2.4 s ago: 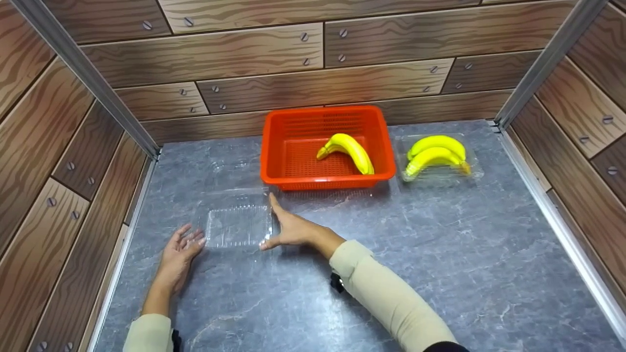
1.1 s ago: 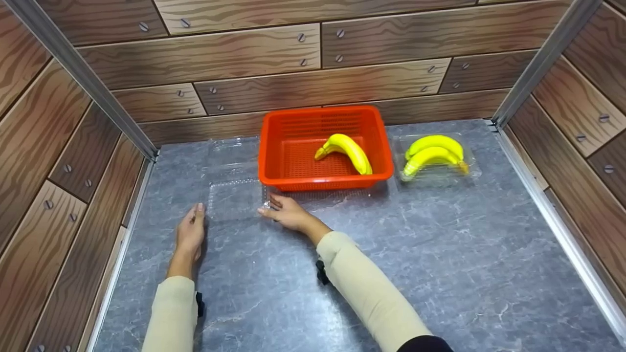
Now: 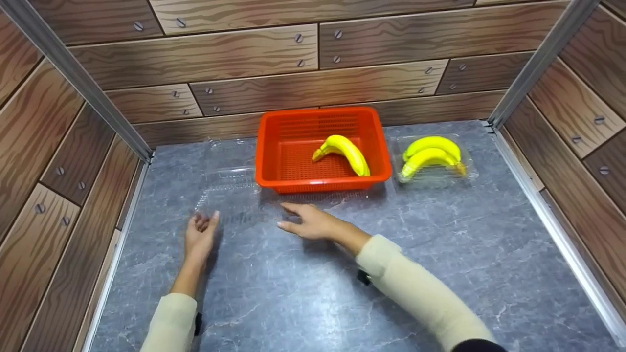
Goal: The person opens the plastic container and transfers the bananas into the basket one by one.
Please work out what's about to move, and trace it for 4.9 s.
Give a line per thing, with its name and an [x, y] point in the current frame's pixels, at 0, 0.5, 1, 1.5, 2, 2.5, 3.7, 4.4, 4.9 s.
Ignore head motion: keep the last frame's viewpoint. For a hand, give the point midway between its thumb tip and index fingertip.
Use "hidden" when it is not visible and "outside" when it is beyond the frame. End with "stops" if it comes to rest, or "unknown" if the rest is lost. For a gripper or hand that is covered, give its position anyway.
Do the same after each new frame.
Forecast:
clear plastic clamshell container: [433, 161] [433, 161] [433, 161] [433, 161] [433, 160] [433, 165] [435, 184] [438, 212] [409, 226]
bunch of yellow bananas: [432, 154] [432, 154] [432, 154] [432, 154] [431, 154] [431, 158] [435, 177] [438, 204] [409, 216]
left hand: [221, 217] [294, 232] [341, 232] [378, 220] [387, 212] [396, 194] [410, 208] [411, 240] [380, 257]
right hand: [291, 217] [356, 228] [404, 212] [463, 160] [467, 157] [465, 162] [470, 183] [470, 215] [443, 226]

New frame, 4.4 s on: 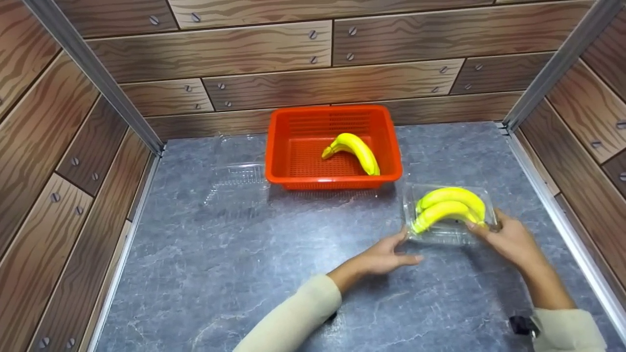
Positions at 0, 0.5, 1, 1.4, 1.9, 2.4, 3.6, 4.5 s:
clear plastic clamshell container: [449, 214] [419, 227] [398, 229] [396, 230] stops
bunch of yellow bananas: [449, 206] [419, 217] [400, 220] stops
left hand: [420, 242] [388, 257] [368, 260] [366, 247] [402, 237] [417, 239] unknown
right hand: [481, 218] [453, 228] [435, 229] [432, 230] [432, 229] [432, 227] [435, 234] [435, 235]

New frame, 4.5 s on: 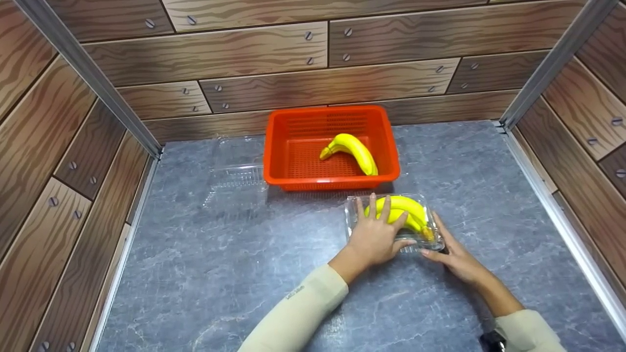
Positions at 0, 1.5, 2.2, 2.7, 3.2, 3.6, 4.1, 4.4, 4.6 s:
left hand: [417, 231] [417, 231] [395, 230] [394, 229] [394, 228] stops

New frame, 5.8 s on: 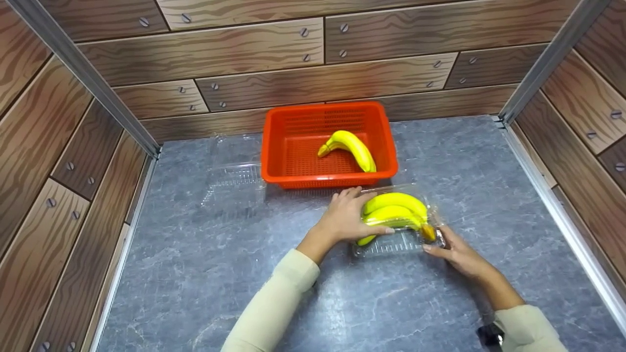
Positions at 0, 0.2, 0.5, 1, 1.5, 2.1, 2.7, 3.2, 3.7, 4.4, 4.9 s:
bunch of yellow bananas: [393, 213] [393, 213] [393, 213] [393, 213] [393, 213] [393, 213] [393, 213] [393, 213] [398, 225] [402, 228] [403, 229]
left hand: [391, 214] [393, 212] [391, 206] [383, 181] [362, 165] [361, 169] [355, 176] [378, 202] [413, 225] stops

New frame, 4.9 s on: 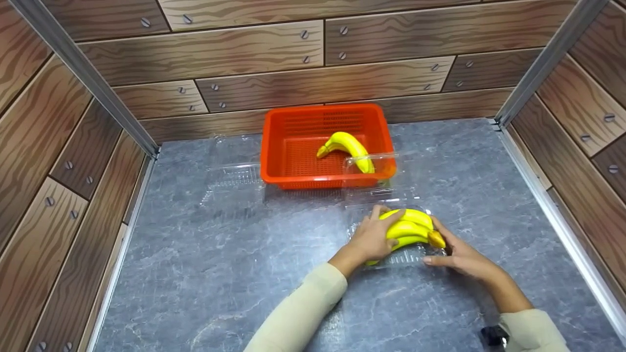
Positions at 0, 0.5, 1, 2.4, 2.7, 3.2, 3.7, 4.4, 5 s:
bunch of yellow bananas: [402, 228] [403, 228] [402, 228] [398, 213] [387, 215] [348, 207] [311, 183] [295, 149] [293, 134]
left hand: [408, 228] [407, 229] [407, 229] [399, 216] [388, 219] [358, 210] [319, 190] [301, 155] [300, 142]

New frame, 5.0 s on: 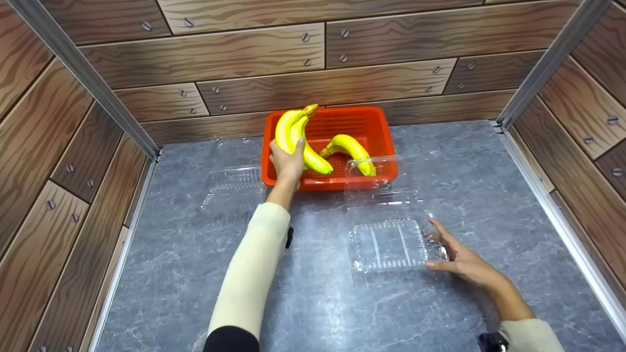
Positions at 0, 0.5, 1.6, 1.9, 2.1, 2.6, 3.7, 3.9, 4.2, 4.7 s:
clear plastic clamshell container: [393, 221] [393, 222] [394, 222] [394, 221] [394, 221] [394, 221] [393, 221] [395, 221] [402, 221] [425, 221]
bunch of yellow bananas: [294, 137] [296, 143] [301, 151] stops
left hand: [301, 145] [301, 150] [306, 158] [315, 155] [321, 165] [356, 214] [361, 218] [362, 217] [369, 215] [391, 213]
right hand: [434, 243] [433, 242] [434, 243] [434, 243] [434, 243] [434, 242] [434, 242] [435, 242] [442, 243] [464, 244]

